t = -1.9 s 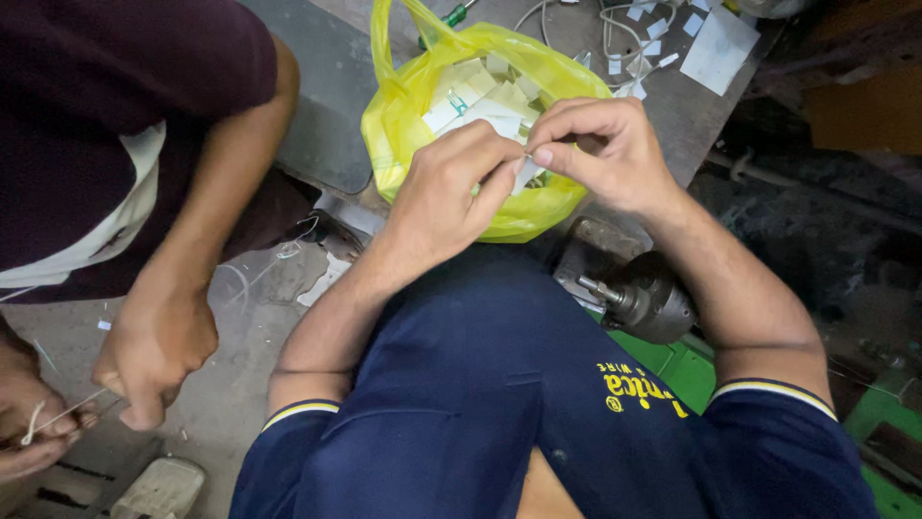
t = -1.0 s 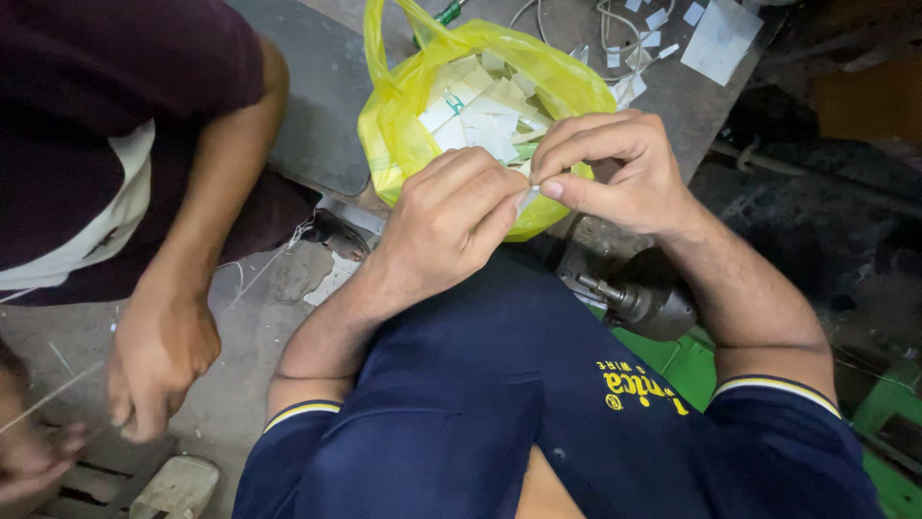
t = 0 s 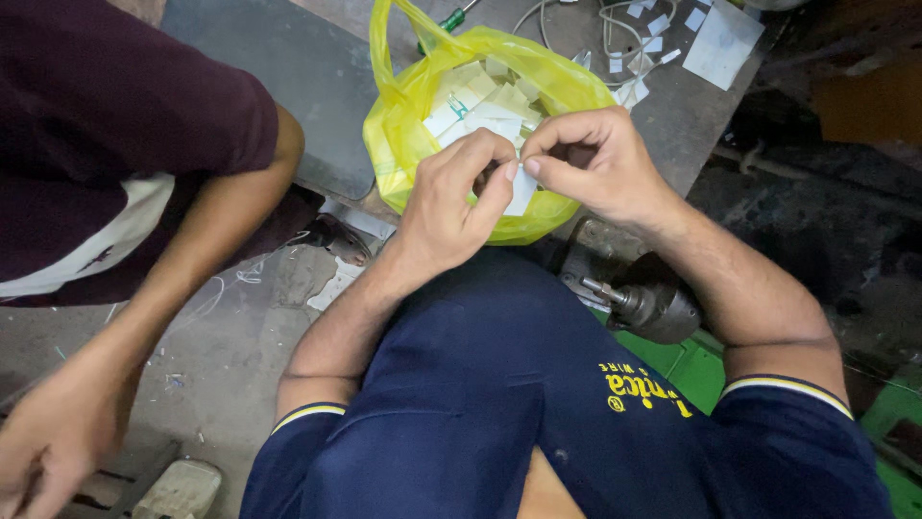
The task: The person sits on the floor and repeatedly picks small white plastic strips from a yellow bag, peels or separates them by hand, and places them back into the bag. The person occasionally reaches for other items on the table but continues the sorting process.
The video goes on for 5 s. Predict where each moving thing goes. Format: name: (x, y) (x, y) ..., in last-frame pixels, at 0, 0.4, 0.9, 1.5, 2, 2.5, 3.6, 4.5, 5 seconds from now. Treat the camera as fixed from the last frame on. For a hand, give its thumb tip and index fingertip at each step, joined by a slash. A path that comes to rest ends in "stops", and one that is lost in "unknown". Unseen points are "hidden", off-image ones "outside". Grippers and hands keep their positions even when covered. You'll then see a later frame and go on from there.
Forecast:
small white plastic strip: (521, 180) (512, 178) (514, 172) (512, 172) (515, 174) (515, 179) (508, 189) (514, 150) hidden
left hand: (509, 168)/(505, 159) (502, 165)/(497, 160) (503, 164)/(503, 156) (500, 165)/(500, 153) (503, 167)/(506, 157) (506, 170)/(502, 160) (494, 193)/(484, 186) (514, 125)/(514, 120) (507, 145)/(510, 85)
right hand: (531, 166)/(524, 166) (521, 165)/(515, 162) (525, 158)/(526, 155) (524, 161)/(522, 153) (524, 161)/(524, 156) (529, 163)/(527, 155) (530, 185)/(524, 174) (598, 112)/(597, 110) (576, 126)/(576, 110)

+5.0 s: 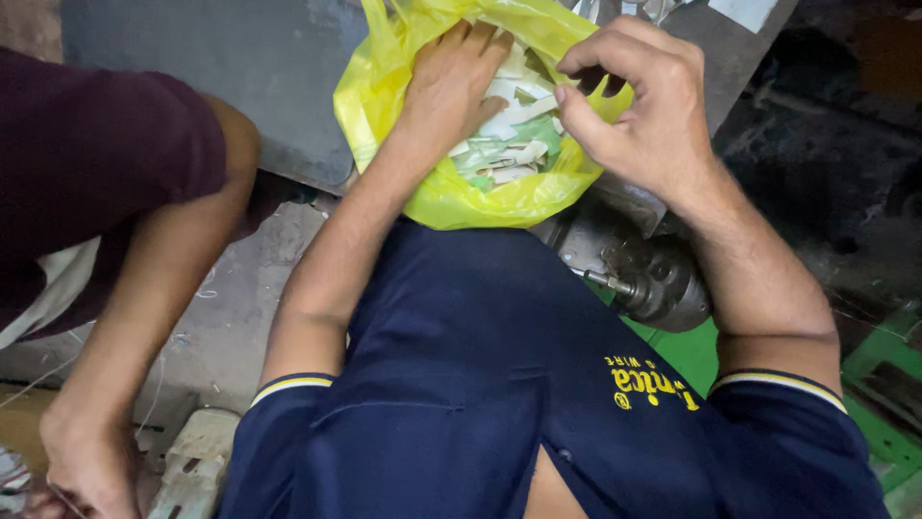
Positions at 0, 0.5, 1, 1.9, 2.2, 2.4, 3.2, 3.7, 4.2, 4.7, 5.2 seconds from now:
yellow plastic bag: (475, 108) (475, 108) (475, 108) (475, 108) (475, 108) (475, 108) (475, 108) (475, 108) (475, 108) (490, 114) (498, 115)
white rectangular plastic piece: hidden hidden hidden (507, 81) (525, 97) (540, 91) hidden hidden hidden hidden hidden
left hand: (497, 105)/(503, 35) (478, 83)/(482, 41) (515, 88)/(506, 29) (495, 71)/(501, 50) (508, 95)/(511, 67) (491, 83)/(492, 59) (479, 106)/(472, 68) (483, 108)/(474, 51) (476, 71)/(487, 54) (513, 80)/(535, 63) (542, 87)/(525, 70)
right hand: (576, 94)/(577, 75) (581, 96)/(582, 77) (575, 96)/(577, 77) (538, 112)/(546, 65) (540, 110)/(547, 98) (559, 98)/(565, 86) (544, 125)/(548, 74) (545, 124)/(547, 79) (542, 138)/(543, 78) (557, 125)/(579, 37) (554, 120)/(559, 55)

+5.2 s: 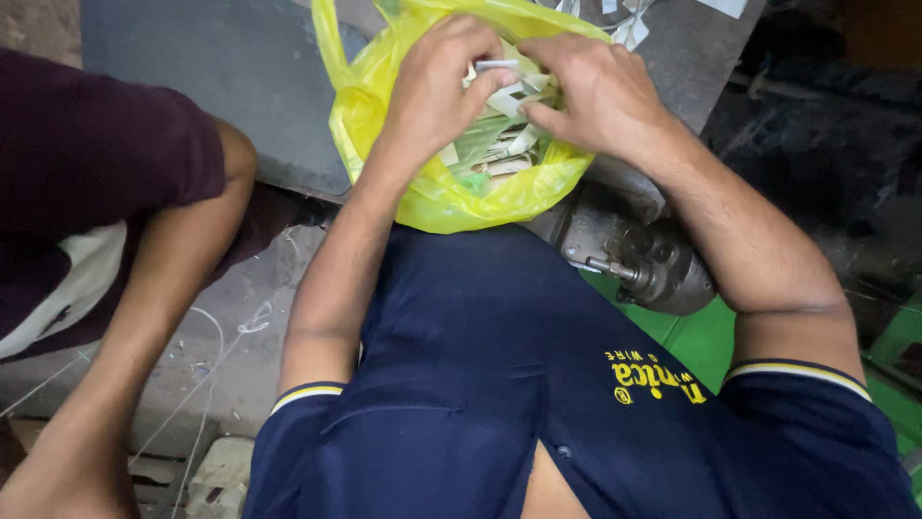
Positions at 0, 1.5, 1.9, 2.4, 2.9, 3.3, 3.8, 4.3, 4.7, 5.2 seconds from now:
yellow plastic bag: (470, 110) (455, 107) (431, 105) (409, 103) (403, 108) (400, 110) (393, 116) (389, 115) (391, 126) (391, 126)
bunch of white plastic strips: (496, 69) (427, 54) (395, 58) (362, 73) (363, 75) (365, 74) (368, 83) (397, 75) hidden hidden
small white plastic strip: hidden hidden hidden hidden hidden hidden hidden hidden (471, 135) (475, 170)
left hand: (510, 78)/(491, 62) (392, 83)/(415, 19) (363, 89)/(381, 30) (328, 100)/(342, 49) (334, 96)/(346, 49) (335, 99)/(350, 48) (339, 98)/(349, 49) (372, 101)/(378, 44) (459, 139)/(461, 125) (462, 181)/(453, 168)
right hand: (528, 110)/(526, 45) (583, 75)/(573, 52) (439, 116)/(415, 83) (450, 83)/(438, 69) (436, 97)/(438, 79) (447, 87)/(404, 48) (421, 98)/(412, 53) (450, 80)/(435, 59) (482, 119)/(481, 107) (490, 156)/(481, 148)

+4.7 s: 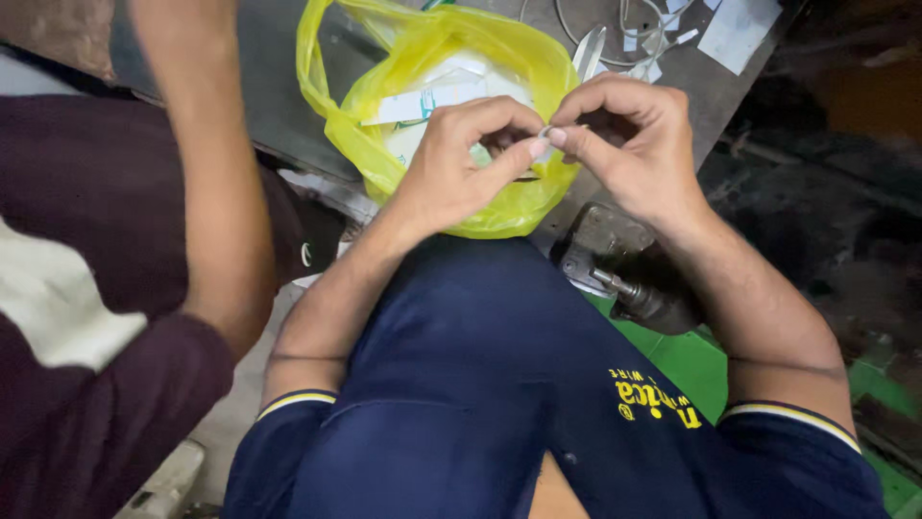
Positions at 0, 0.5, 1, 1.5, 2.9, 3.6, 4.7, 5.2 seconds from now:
small white plastic strip: (545, 144) (544, 174) (565, 216) (561, 231) (524, 194) (521, 194) (530, 187) (537, 197)
left hand: (538, 146)/(538, 134) (543, 182)/(537, 170) (558, 235)/(559, 218) (552, 251)/(559, 232) (537, 198)/(527, 181) (526, 184)/(522, 172) (499, 191)/(495, 173) (540, 203)/(533, 191)
right hand: (555, 132)/(557, 121) (562, 166)/(551, 158) (575, 216)/(579, 212) (576, 233)/(577, 228) (556, 187)/(558, 183) (551, 180)/(551, 172) (569, 179)/(569, 171) (560, 199)/(560, 188)

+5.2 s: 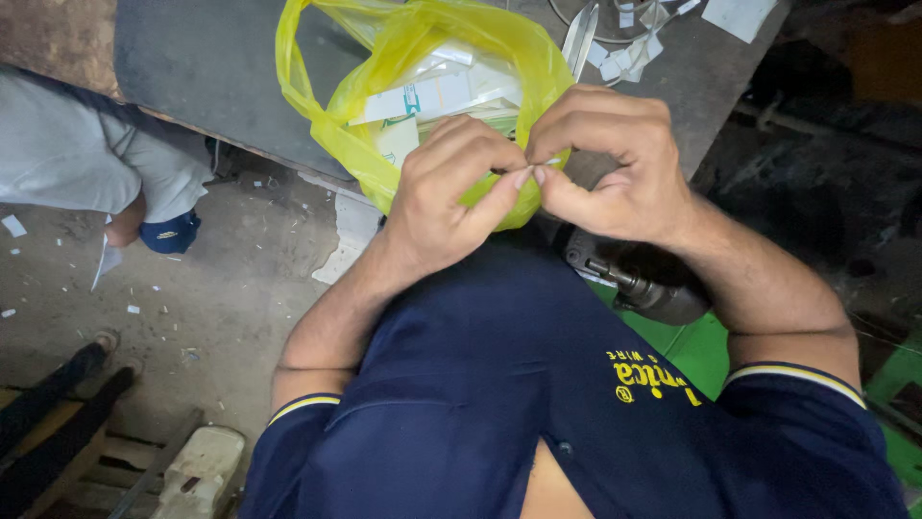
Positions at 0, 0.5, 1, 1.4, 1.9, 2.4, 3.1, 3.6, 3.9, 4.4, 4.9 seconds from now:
small white plastic strip: (530, 170) (535, 188) (630, 149) (627, 138) (627, 138) hidden hidden hidden hidden hidden hidden
small white plastic strip: hidden hidden hidden hidden hidden hidden hidden (454, 79) (445, 93) (491, 103) (535, 133)
left hand: (521, 177)/(512, 165) (525, 197)/(512, 190) (641, 129)/(635, 122) (475, 90)/(479, 67) (434, 89)/(425, 73) (460, 119)/(439, 25) (431, 91)/(420, 50) (441, 114)/(435, 71) (451, 115)/(440, 69) (512, 139)/(486, 77) (524, 133)/(525, 124)
right hand: (544, 172)/(542, 159) (568, 169)/(571, 159) (814, 60)/(818, 58) (757, 65)/(760, 74) (628, 80)/(630, 67) (589, 92)/(586, 85) (572, 99)/(576, 92) (576, 101)/(576, 90) (570, 99)/(572, 92) (549, 129)/(557, 101) (553, 126)/(548, 88)

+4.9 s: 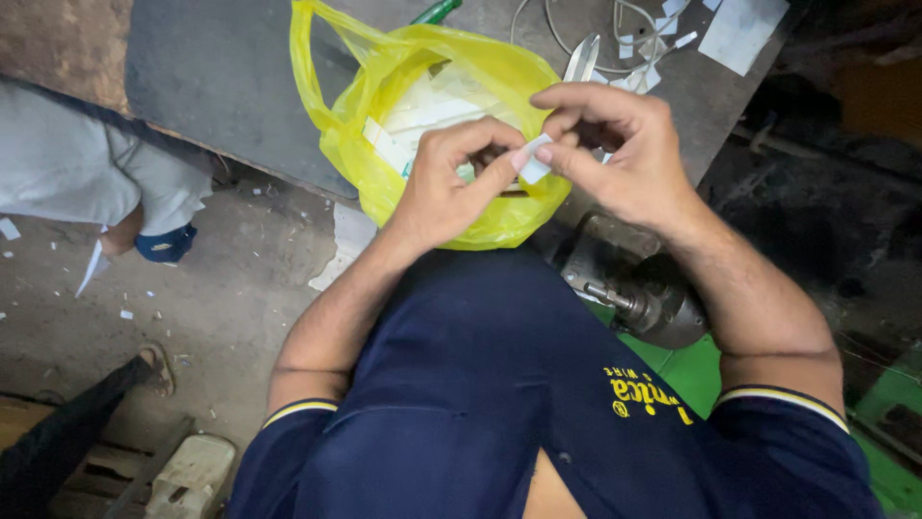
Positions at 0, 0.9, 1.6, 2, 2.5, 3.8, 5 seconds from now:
small white plastic strip: (534, 159) (532, 184) (551, 198) (547, 211) (543, 219) (527, 207) (528, 189)
left hand: (524, 159)/(525, 150) (524, 187)/(528, 169) (536, 204)/(538, 187) (541, 206)/(543, 192) (537, 208)/(534, 201) (513, 202)/(515, 192) (512, 198)/(514, 186)
right hand: (551, 153)/(546, 118) (548, 177)/(546, 165) (560, 195)/(564, 189) (562, 193)/(568, 191) (558, 205)/(550, 200) (539, 198)/(538, 191) (548, 191)/(551, 181)

